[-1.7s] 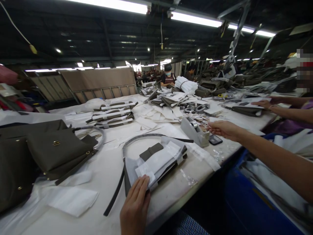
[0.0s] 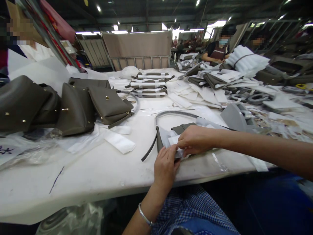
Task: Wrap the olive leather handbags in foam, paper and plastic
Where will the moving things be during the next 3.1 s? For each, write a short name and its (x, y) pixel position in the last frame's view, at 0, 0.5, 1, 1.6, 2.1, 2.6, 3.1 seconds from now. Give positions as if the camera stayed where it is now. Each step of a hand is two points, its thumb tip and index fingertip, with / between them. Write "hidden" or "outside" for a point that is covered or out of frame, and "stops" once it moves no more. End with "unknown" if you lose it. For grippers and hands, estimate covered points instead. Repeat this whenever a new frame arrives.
olive handbag wrapped in white foam and paper: (182, 137) (189, 139) (188, 139) (189, 139) (186, 138) (188, 138) (186, 141)
left hand: (177, 157)/(177, 146) (177, 158)/(176, 146) (177, 159)/(178, 147) (175, 158)/(179, 149) (176, 158)/(180, 150) (187, 161)/(191, 147) unknown
right hand: (185, 154)/(185, 151) (186, 153)/(181, 151) (181, 149)/(180, 146) (172, 135)/(174, 131) (176, 144)/(166, 128) (170, 133)/(169, 131) (173, 127)/(171, 128)

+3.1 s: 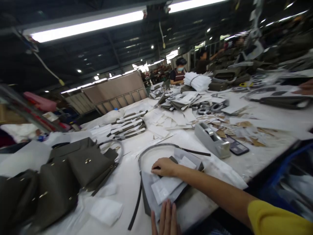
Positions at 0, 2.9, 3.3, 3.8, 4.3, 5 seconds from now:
olive handbag wrapped in white foam and paper: (169, 181) (159, 160) (161, 179) (171, 184) (171, 178) (171, 168)
coiled olive strap in plastic wrap: hidden (180, 129) (154, 146) (160, 144) (158, 145) (151, 146)
right hand: (153, 171)/(153, 170) (183, 123)/(180, 129) (161, 154)/(152, 152) (158, 147)/(152, 147) (158, 150)/(157, 142) (184, 134)/(176, 132)

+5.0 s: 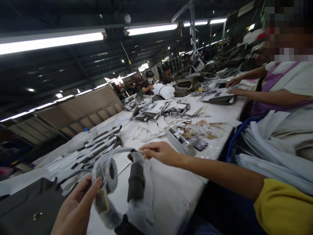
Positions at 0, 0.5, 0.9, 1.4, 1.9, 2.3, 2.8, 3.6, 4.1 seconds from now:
olive handbag wrapped in white foam and paper: (134, 193) (131, 193) (128, 196) (122, 210) (115, 224) (117, 224) (118, 229) outside outside
coiled olive strap in plastic wrap: (110, 175) (118, 177) (116, 180) (113, 179) (107, 187) (106, 185) (106, 182) (103, 183) (105, 181)
tan and white paper strip: hidden hidden (188, 128) (154, 171) (131, 179) (124, 184) (112, 187) (105, 186) (104, 186)
left hand: (103, 176)/(100, 170) (113, 184)/(114, 172) (107, 186)/(107, 177) (108, 185)/(112, 179) (102, 190)/(108, 182) (101, 192)/(110, 179) (101, 193)/(108, 182) (102, 192)/(106, 187) (100, 190)/(102, 179)
right hand: (143, 151)/(139, 149) (178, 130)/(180, 130) (185, 129)/(186, 131) (157, 159)/(155, 152) (140, 175)/(143, 177) (129, 183)/(129, 190) (108, 187)/(105, 193) (106, 185)/(106, 188) (115, 178)/(108, 181)

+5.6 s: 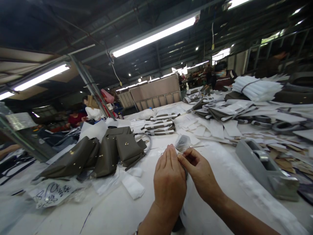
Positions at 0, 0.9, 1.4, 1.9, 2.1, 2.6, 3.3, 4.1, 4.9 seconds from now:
olive handbag wrapped in white foam and paper: (181, 183) (177, 179) (178, 180) (177, 180) (178, 181) (180, 184) (178, 187) (179, 189) hidden
coiled olive strap in plastic wrap: (181, 149) (174, 155) (174, 154) (174, 153) (176, 153) (185, 153) (186, 147) (187, 150) (178, 155)
tan and white paper strip: (178, 153) (171, 153) (173, 153) (173, 153) (174, 154) (184, 154) (185, 155) (187, 159) (174, 150)
left hand: (178, 163)/(174, 147) (177, 153)/(169, 146) (179, 155)/(170, 148) (178, 155)/(171, 148) (180, 155)/(171, 148) (183, 156)/(178, 149) (183, 160)/(179, 152) (184, 163)/(181, 155) unknown
right hand: (178, 154)/(182, 158) (241, 152)/(239, 150) (287, 164)/(281, 169) (296, 191)/(298, 194) (296, 192)/(299, 197) (214, 171)/(212, 178) (192, 161)/(190, 167) (191, 160)/(187, 161) (213, 159)/(206, 156)

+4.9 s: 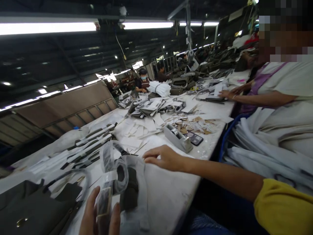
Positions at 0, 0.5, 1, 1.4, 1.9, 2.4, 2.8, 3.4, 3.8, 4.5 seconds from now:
olive handbag wrapped in white foam and paper: hidden hidden (124, 198) (124, 198) (124, 198) (124, 198) (124, 198) (124, 198) (124, 198) (114, 212)
brown hang tag with string: hidden hidden (180, 123) (165, 170) (160, 175) (156, 176) (158, 192) (146, 197) (125, 210) (118, 220)
right hand: (146, 160)/(142, 159) (185, 126)/(186, 124) (178, 110)/(177, 111) (157, 148)/(158, 148) (158, 154)/(158, 155) (161, 175)/(152, 150) (155, 191)/(147, 183) (136, 196)/(138, 204) (113, 209)/(115, 216) outside

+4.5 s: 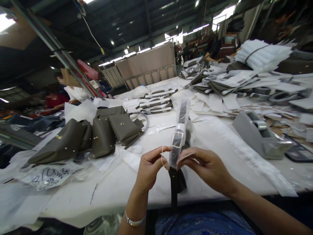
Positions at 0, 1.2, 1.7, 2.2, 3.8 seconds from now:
olive handbag wrapped in white foam and paper: (181, 150) (183, 148) (178, 147) (183, 136) (192, 99)
brown hang tag with string: (185, 157) hidden (177, 169) (177, 169) hidden
left hand: (168, 157)/(169, 150) (228, 222)/(238, 220) unknown
right hand: (182, 161)/(178, 160) (179, 153)/(175, 132) (199, 161)/(194, 151) (197, 140)/(190, 135) (207, 152)/(201, 148)

